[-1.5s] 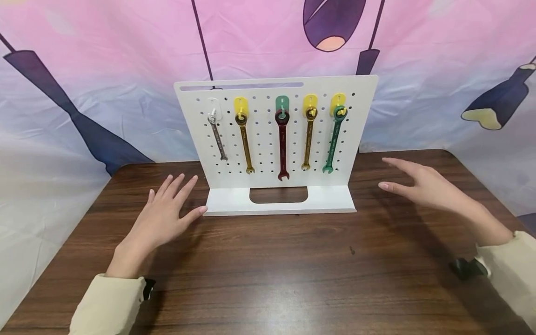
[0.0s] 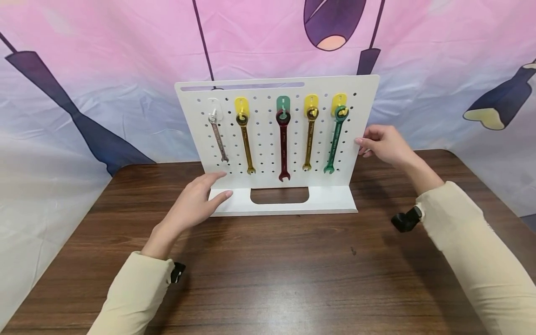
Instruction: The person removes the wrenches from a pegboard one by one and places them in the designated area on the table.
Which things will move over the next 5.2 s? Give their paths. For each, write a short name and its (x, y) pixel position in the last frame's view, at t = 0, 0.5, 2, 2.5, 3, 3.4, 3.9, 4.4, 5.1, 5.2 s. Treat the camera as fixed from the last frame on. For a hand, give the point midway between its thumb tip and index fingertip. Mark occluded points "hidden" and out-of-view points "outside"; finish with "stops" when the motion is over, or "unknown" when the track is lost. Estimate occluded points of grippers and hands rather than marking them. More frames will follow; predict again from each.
green combination wrench: (336, 140) (336, 140) (336, 140) (336, 140) (336, 140) (335, 140) (338, 146) (340, 148) (342, 152) (343, 153)
left hand: (221, 182) (232, 181) (319, 153) (329, 142) (333, 130) (332, 128) (333, 131) stops

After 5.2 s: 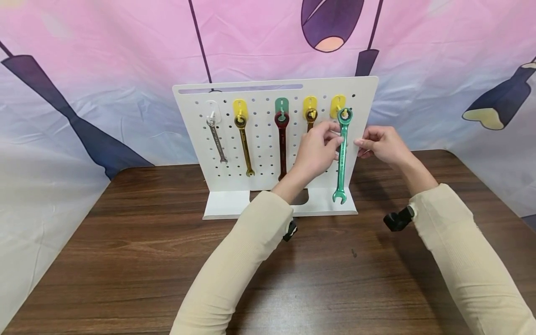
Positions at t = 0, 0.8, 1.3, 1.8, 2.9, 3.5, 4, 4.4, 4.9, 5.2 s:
green combination wrench: (343, 154) (346, 158) (334, 178) (324, 200) (304, 230) (300, 247) (298, 255) (298, 258) stops
left hand: (336, 133) (341, 137) (327, 159) (317, 179) (296, 208) (291, 224) (290, 232) (289, 236) stops

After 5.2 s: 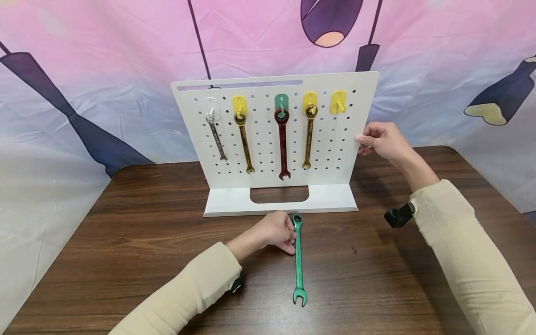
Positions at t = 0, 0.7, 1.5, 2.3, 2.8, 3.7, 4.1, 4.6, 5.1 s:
gold combination wrench: (309, 137) (309, 137) (309, 137) (309, 137) (309, 137) (309, 137) (309, 137) (312, 142) (313, 147)
left hand: (289, 236) (285, 232) (286, 208) (288, 189) (294, 173) (302, 144) (304, 139) (307, 137) (308, 140)

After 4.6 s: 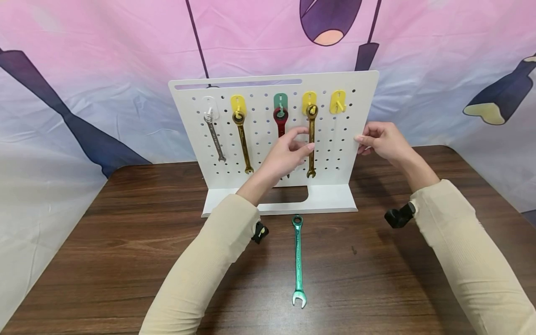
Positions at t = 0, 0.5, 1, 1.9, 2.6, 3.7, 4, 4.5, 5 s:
gold combination wrench: (312, 141) (313, 147) (313, 149) (316, 154) (317, 152) (291, 190) (283, 201) (275, 222) (271, 239)
left hand: (306, 137) (308, 140) (307, 141) (311, 143) (312, 141) (286, 182) (277, 191) (269, 210) (266, 227)

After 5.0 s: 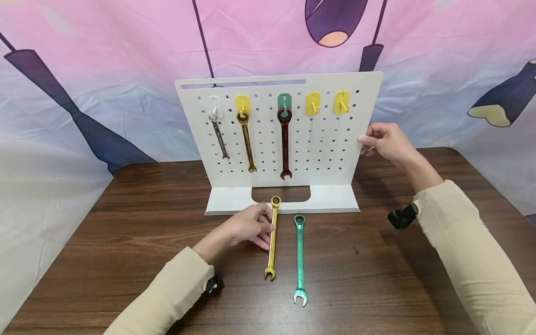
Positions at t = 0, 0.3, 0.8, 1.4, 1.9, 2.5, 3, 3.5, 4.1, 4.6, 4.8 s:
gold combination wrench: (273, 238) (273, 249) (273, 253) stops
left hand: (268, 226) (267, 238) (267, 241) (265, 241) (264, 234) (269, 209) (273, 184) (272, 168) (279, 149) (280, 134) (280, 132)

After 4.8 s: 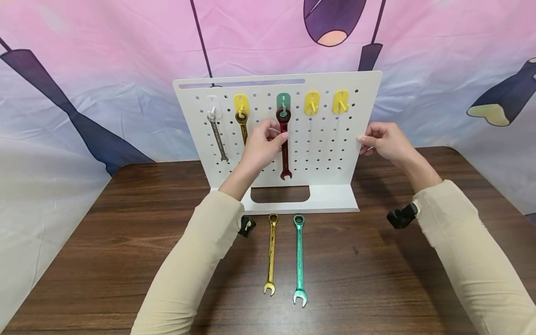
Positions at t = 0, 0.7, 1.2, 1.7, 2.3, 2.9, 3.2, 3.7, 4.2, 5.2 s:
red combination wrench: (285, 144) (286, 151) (289, 155) (289, 157) (288, 155) (288, 159) (285, 167) (274, 188) (264, 209) (248, 239)
left hand: (279, 132) (280, 136) (282, 137) (283, 137) (283, 134) (282, 139) (279, 148) (269, 170) (258, 188) (242, 217)

